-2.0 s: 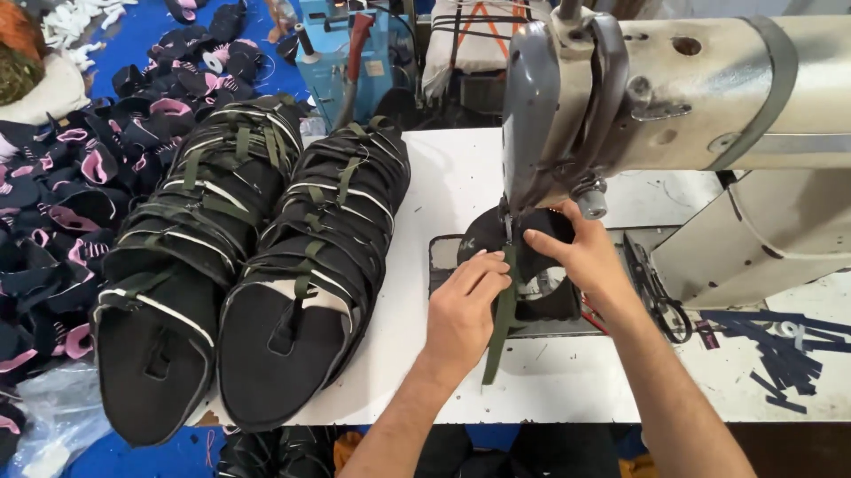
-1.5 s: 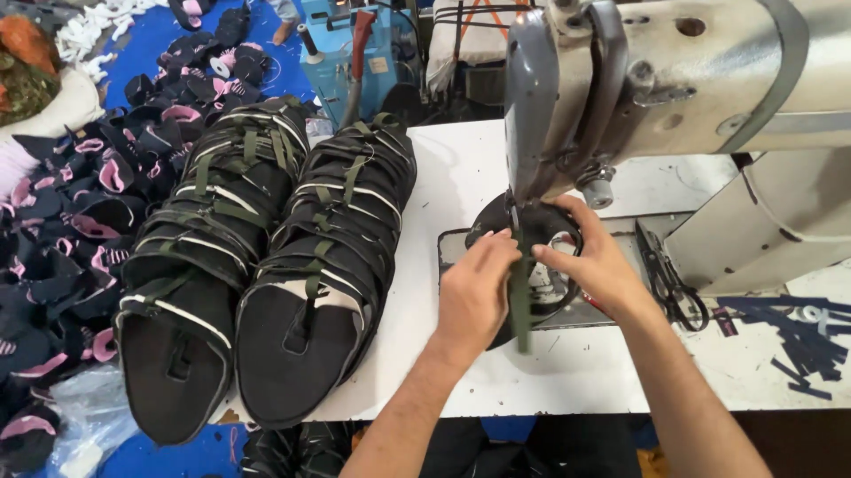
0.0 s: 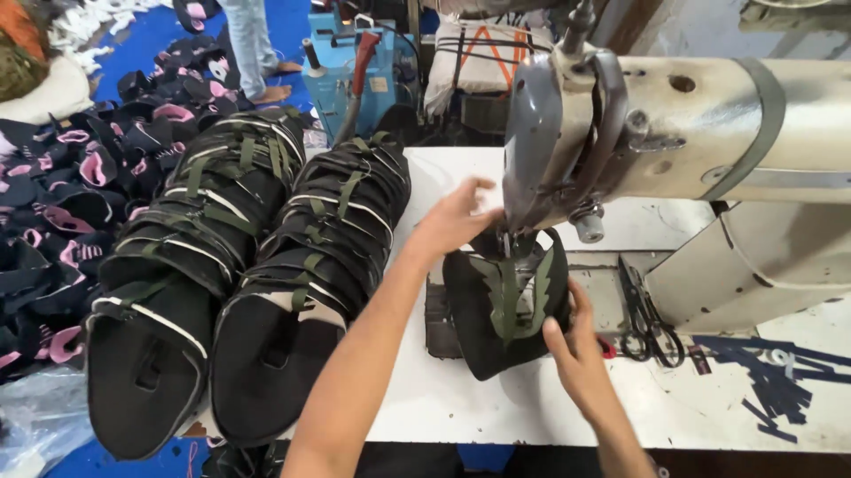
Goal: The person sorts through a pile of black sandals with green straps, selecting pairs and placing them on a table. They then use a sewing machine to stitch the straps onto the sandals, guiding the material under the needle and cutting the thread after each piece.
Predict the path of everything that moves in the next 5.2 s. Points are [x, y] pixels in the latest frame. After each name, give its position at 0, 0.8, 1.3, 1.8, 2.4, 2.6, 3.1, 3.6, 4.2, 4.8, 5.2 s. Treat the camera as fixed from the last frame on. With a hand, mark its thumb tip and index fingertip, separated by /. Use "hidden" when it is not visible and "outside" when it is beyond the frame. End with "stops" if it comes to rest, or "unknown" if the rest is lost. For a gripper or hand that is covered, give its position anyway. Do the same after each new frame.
black shoe upper with green strap: [505, 299] [504, 276] [490, 275] [509, 285] [512, 262] [514, 244] [504, 220] [477, 243] [476, 260] stops
left hand: [494, 210]/[487, 191] [475, 255]/[456, 253] [432, 265]/[425, 232] [473, 305]/[494, 282] [486, 288]/[490, 261] [488, 272]/[492, 249] [494, 252]/[492, 231] [505, 299]/[493, 266] [412, 234]/[429, 223] [492, 270]/[490, 265] [477, 265]/[469, 247]
right hand: [557, 319]/[580, 282] [801, 293]/[811, 272] [792, 296]/[795, 284] [560, 325]/[562, 275] [544, 297]/[526, 252] [550, 292]/[532, 255] [547, 304]/[534, 254] [783, 294]/[791, 275] [564, 314]/[553, 304] [528, 285]/[546, 262] [511, 273]/[527, 239]

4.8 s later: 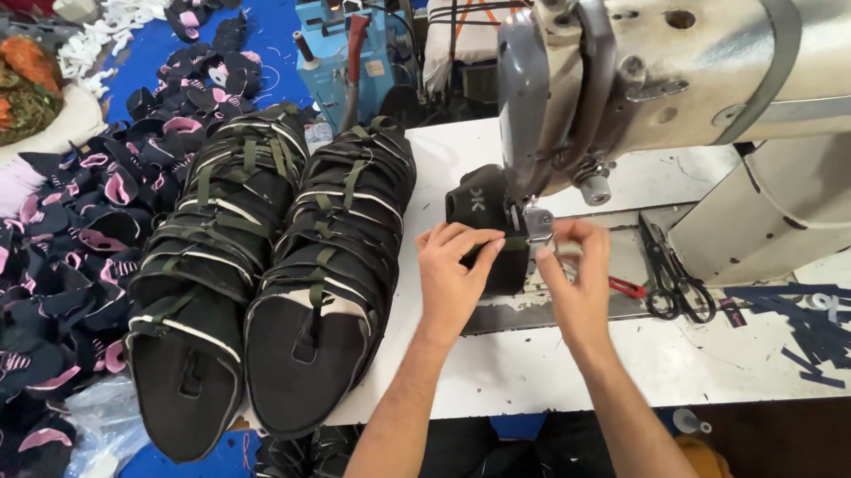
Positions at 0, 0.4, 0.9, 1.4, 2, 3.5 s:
black shoe upper with green strap: [484, 228] [481, 230] [489, 230] [487, 223] [480, 221] [499, 257]
left hand: [500, 241]/[498, 237] [485, 238]/[475, 220] [480, 229]/[467, 202] [479, 222]/[463, 198] [471, 225]/[456, 198] [494, 281]/[497, 272]
right hand: [539, 253]/[556, 228] [521, 242]/[535, 206] [556, 235]/[564, 212] [799, 257]/[807, 241] [824, 262]/outside [520, 241]/[525, 221]

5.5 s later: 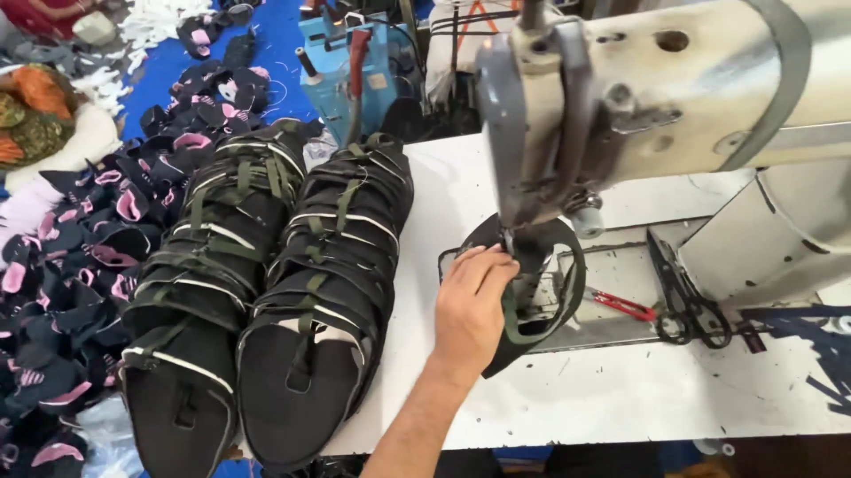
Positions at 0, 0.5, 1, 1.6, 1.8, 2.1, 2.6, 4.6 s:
black shoe upper with green strap: [529, 285] [534, 286] [526, 299] [497, 278] [508, 295] [503, 283] [495, 285] [473, 239]
left hand: [504, 278]/[514, 267] [498, 269]/[508, 263] [508, 282]/[524, 267] [499, 268]/[481, 250] [482, 256]/[489, 253] [491, 251]/[486, 242] [481, 252]/[476, 244] [480, 294]/[479, 294]

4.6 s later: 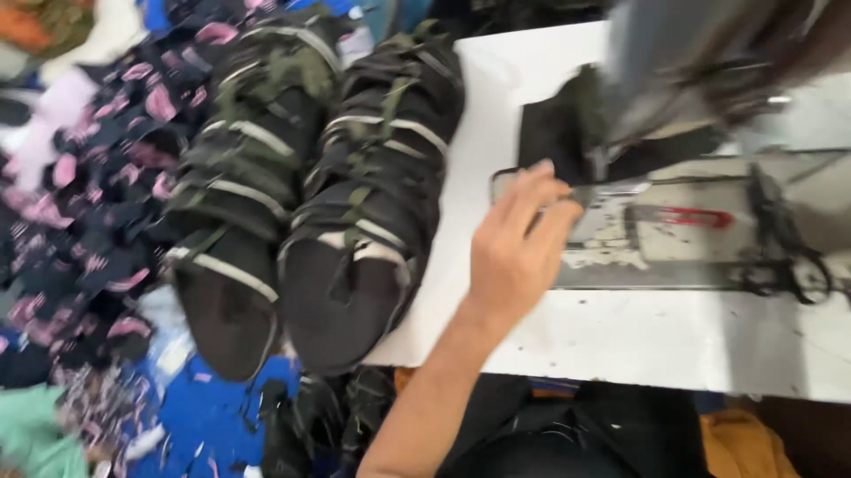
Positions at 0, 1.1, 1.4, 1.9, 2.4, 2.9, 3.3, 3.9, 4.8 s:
black shoe upper with green strap: [572, 133] [572, 133] [572, 133] [572, 133] [572, 133] [572, 133] [556, 54] outside hidden
black shoe upper with green strap: [339, 295] [494, 310] [485, 339] [592, 315] [589, 234] [583, 214] [576, 213] [576, 213] [584, 206]
red thread snips: [685, 216] [685, 216] [685, 216] [685, 216] [691, 213] [696, 211] [784, 147] [721, 175] [758, 236]
left hand: [550, 216]/[552, 216] [582, 382]/[579, 364] [573, 425]/[576, 389] [591, 332]/[577, 291] [572, 197]/[560, 197] [559, 140]/[543, 113] [564, 85]/[542, 42] [535, 65]/[493, 16] [570, 219]/[584, 213]

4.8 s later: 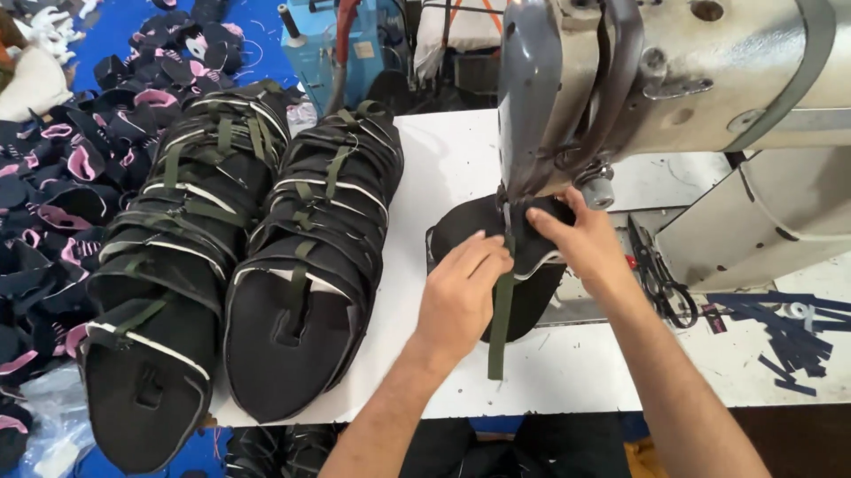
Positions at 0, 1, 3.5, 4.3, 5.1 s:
black shoe upper with green strap: [508, 259] [511, 272] [508, 255] [511, 258] [515, 209]
left hand: [495, 268]/[505, 262] [508, 258]/[515, 245] [452, 229]/[447, 196] [484, 287]/[496, 260] [490, 241]/[495, 218]
right hand: [533, 216]/[542, 203] [598, 216]/[616, 186] [825, 270]/[836, 258] [535, 300]/[523, 266] [557, 274]/[531, 233]

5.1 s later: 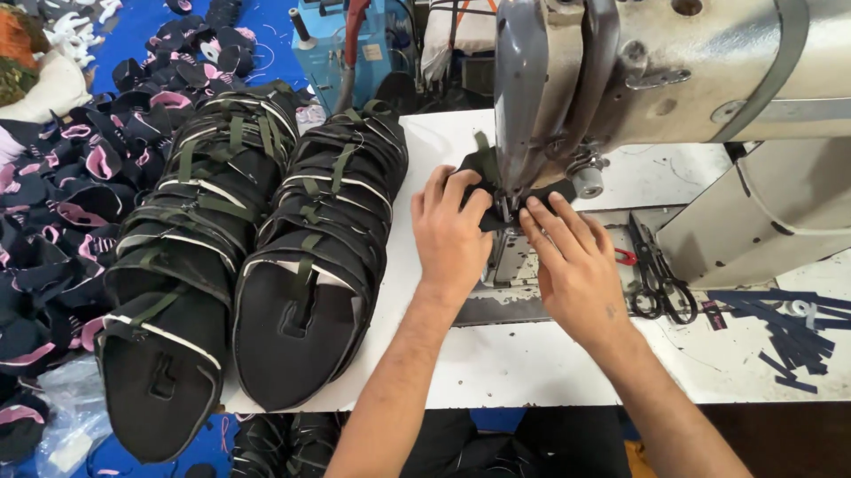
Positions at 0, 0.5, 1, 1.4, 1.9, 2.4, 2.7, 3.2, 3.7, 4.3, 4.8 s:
black shoe upper with green strap: [505, 193] [468, 207] [471, 230] [474, 235] [467, 233] [465, 230] [469, 231] [469, 229] [468, 219] [467, 218] [472, 227]
left hand: [483, 225]/[486, 202] [499, 263]/[486, 234] [492, 308]/[472, 281] [395, 202]/[416, 182] [475, 242]/[475, 235] [479, 243]/[477, 233] [460, 242]/[446, 218] [461, 232]/[446, 210] [461, 222]/[445, 201] [457, 223]/[441, 202] [482, 170]/[486, 140]
right hand: [548, 256]/[521, 215] [823, 265]/[823, 249] [806, 265]/[822, 240] [503, 286]/[497, 287] [497, 294]/[501, 301] [508, 240]/[521, 203] [510, 240]/[519, 207] [510, 232]/[517, 205] [829, 252]/[824, 244] [812, 261]/[833, 246] [517, 297]/[535, 257]

